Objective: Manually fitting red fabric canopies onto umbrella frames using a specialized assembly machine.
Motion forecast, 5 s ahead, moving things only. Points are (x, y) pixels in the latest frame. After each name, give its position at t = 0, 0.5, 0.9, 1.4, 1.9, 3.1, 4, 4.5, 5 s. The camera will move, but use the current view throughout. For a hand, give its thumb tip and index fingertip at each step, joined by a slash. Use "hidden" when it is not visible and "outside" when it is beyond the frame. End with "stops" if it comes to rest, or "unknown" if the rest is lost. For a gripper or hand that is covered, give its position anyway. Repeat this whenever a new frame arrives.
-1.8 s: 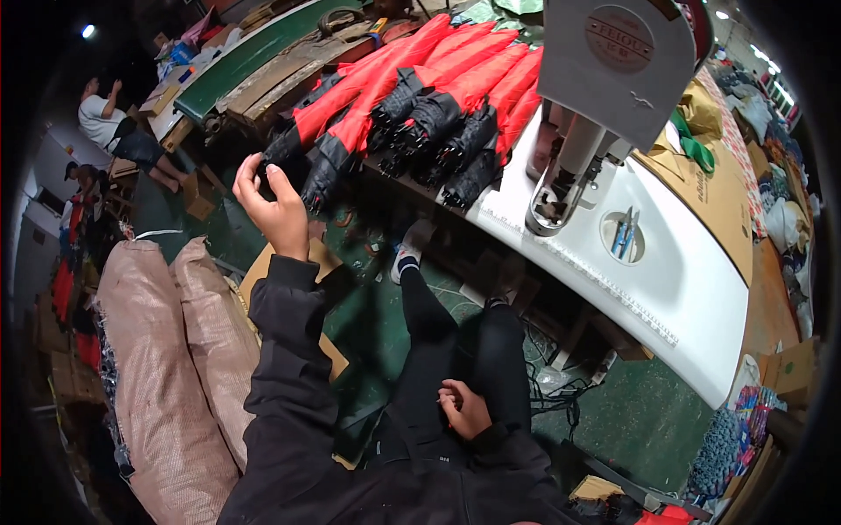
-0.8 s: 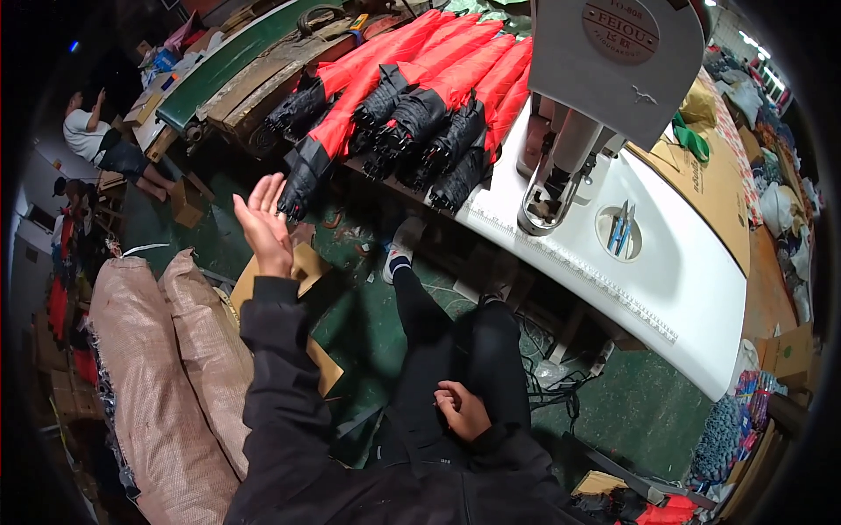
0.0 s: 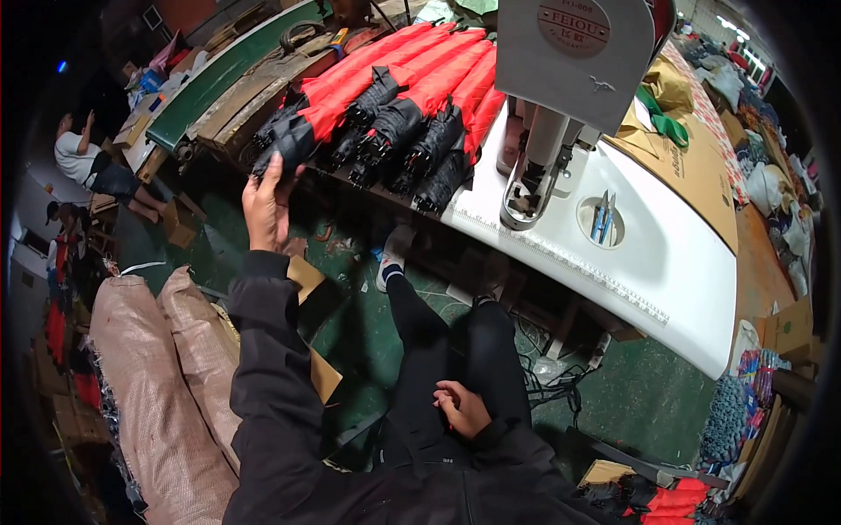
red and black folded umbrella: (334, 105) (294, 66) (334, 80) (334, 80) (334, 80) (334, 80) (334, 80) (334, 80) hidden
red and black folded umbrella: (405, 72) (405, 72) (405, 72) (406, 71) (380, 73) (380, 73) (380, 73) hidden hidden
left hand: (274, 159)/(279, 149) (230, 131)/(236, 119) (333, 151)/(340, 139) (374, 109)/(351, 109) (341, 114)/(328, 114) (404, 316)/(390, 297) (468, 407)/(476, 402) (489, 447)/(499, 436) (502, 451)/(516, 448)
right hand: (442, 397)/(439, 385) (441, 398)/(438, 386) (445, 397)/(441, 386) (442, 399)/(438, 386) (442, 396)/(439, 383) (446, 391)/(441, 383) (445, 384)/(431, 387) (460, 428)/(443, 418) (472, 445)/(455, 434)

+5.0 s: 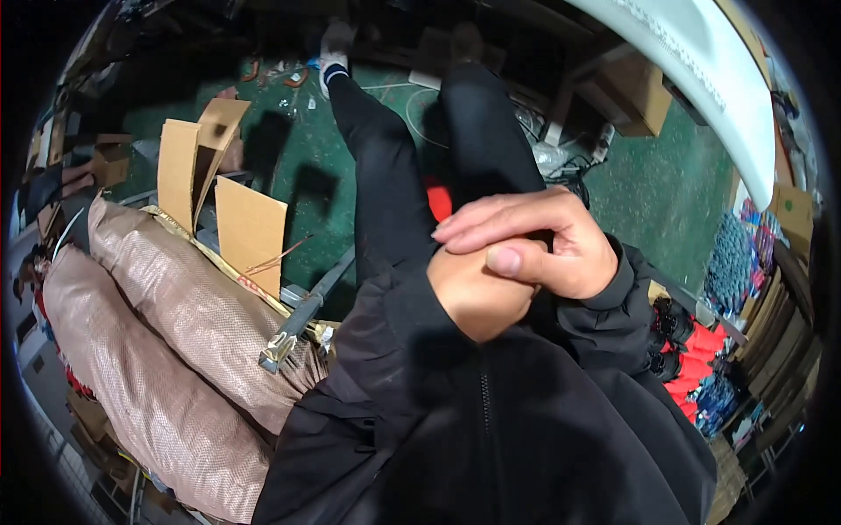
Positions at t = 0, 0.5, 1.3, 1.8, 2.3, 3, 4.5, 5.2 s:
left hand: (539, 269)/(559, 262) (531, 225)/(525, 170) (494, 209)/(495, 174) (434, 183)/(441, 159) (422, 179)/(427, 161) (563, 326)/(565, 239) (532, 337)/(553, 271) (506, 329)/(533, 305)
right hand: (497, 266)/(463, 248) (647, 152)/(584, 167) (656, 194)/(565, 108) (489, 197)/(467, 139) (495, 217)/(473, 189) (485, 314)/(480, 296) (508, 338)/(496, 322) (426, 367)/(411, 353)

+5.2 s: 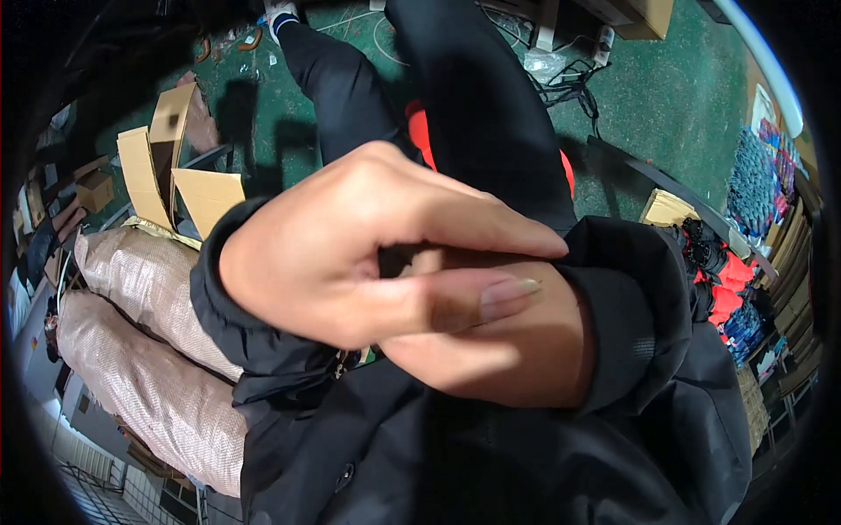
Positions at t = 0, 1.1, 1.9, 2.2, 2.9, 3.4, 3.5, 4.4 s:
left hand: (482, 299)/(527, 251) (489, 283)/(536, 264) (480, 277)/(540, 260) (486, 270)/(544, 261) (489, 272)/(543, 267) (494, 274)/(547, 265) (497, 274)/(549, 262) (502, 286)/(556, 266)
right hand: (392, 347)/(377, 328) (422, 300)/(429, 282) (420, 288)/(421, 271) (418, 305)/(425, 285) unknown

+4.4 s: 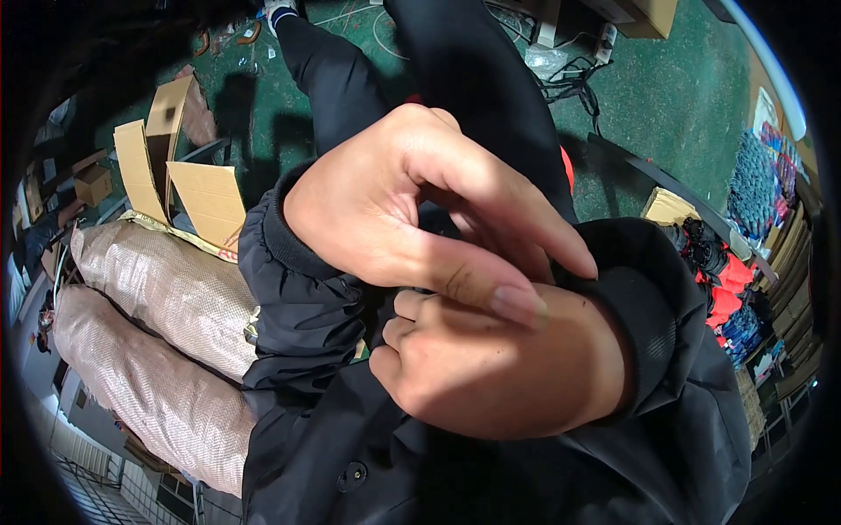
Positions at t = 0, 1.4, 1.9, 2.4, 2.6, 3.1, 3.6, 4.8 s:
left hand: (498, 284)/(556, 264) (526, 309)/(576, 264) (533, 294)/(586, 267) (530, 295)/(578, 266) (529, 296)/(580, 270) (516, 280)/(560, 240) (532, 322)/(558, 289) (487, 141)/(495, 164)
right hand: (436, 391)/(439, 369) (449, 408)/(447, 385) (453, 388)/(457, 370) (431, 416)/(438, 411) (437, 418)/(449, 400) (453, 413)/(451, 396) (442, 416)/(429, 402) (450, 429)/(455, 410)

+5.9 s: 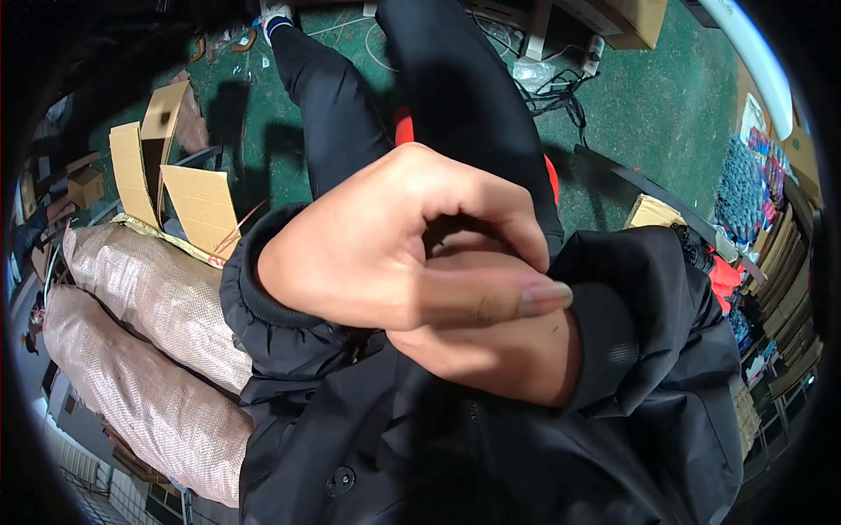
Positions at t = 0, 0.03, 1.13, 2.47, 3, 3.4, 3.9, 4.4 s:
pair of red folded umbrellas: hidden hidden hidden hidden (677, 330) (679, 262) (701, 274) (703, 282)
left hand: (511, 291)/(538, 262) (508, 285)/(533, 262) (323, 22)/outside (355, 51)/(362, 52) (381, 36)/(391, 34) (371, 38)/(379, 35) (367, 40)/(373, 35) (368, 34)/(376, 32)
right hand: (404, 333)/(399, 329) (404, 331)/(401, 328) (436, 255)/(435, 240) (555, 171)/(554, 144) (706, 307)/(704, 321) (707, 256)/(695, 279) (694, 242)/(704, 252) (710, 270)/(703, 269)

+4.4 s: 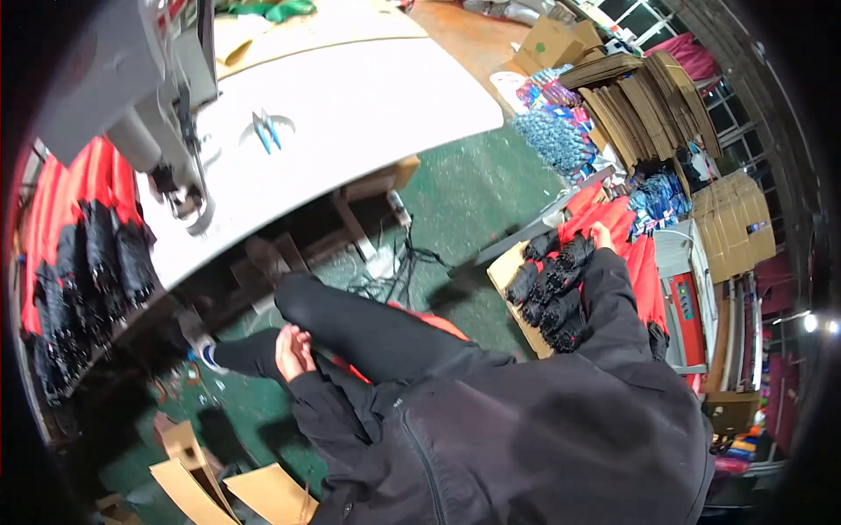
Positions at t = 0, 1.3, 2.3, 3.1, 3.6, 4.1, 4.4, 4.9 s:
pair of red folded umbrellas: (591, 234) (133, 444) (165, 328) (186, 313) (189, 335) (179, 338) (178, 338) (220, 246)
left hand: (281, 332)/(283, 327) (342, 420)/(277, 409) (331, 396)/(262, 390) (354, 407)/(308, 377) (363, 415)/(304, 378) (358, 418)/(304, 387) (358, 413)/(317, 389) (413, 414)/(347, 382)
right hand: (586, 222)/(583, 228) (358, 444)/(290, 385) (249, 394)/(226, 373) (262, 389)/(237, 373) (263, 417)/(237, 397) (287, 434)/(235, 386) (309, 438)/(247, 394) (349, 438)/(287, 380)

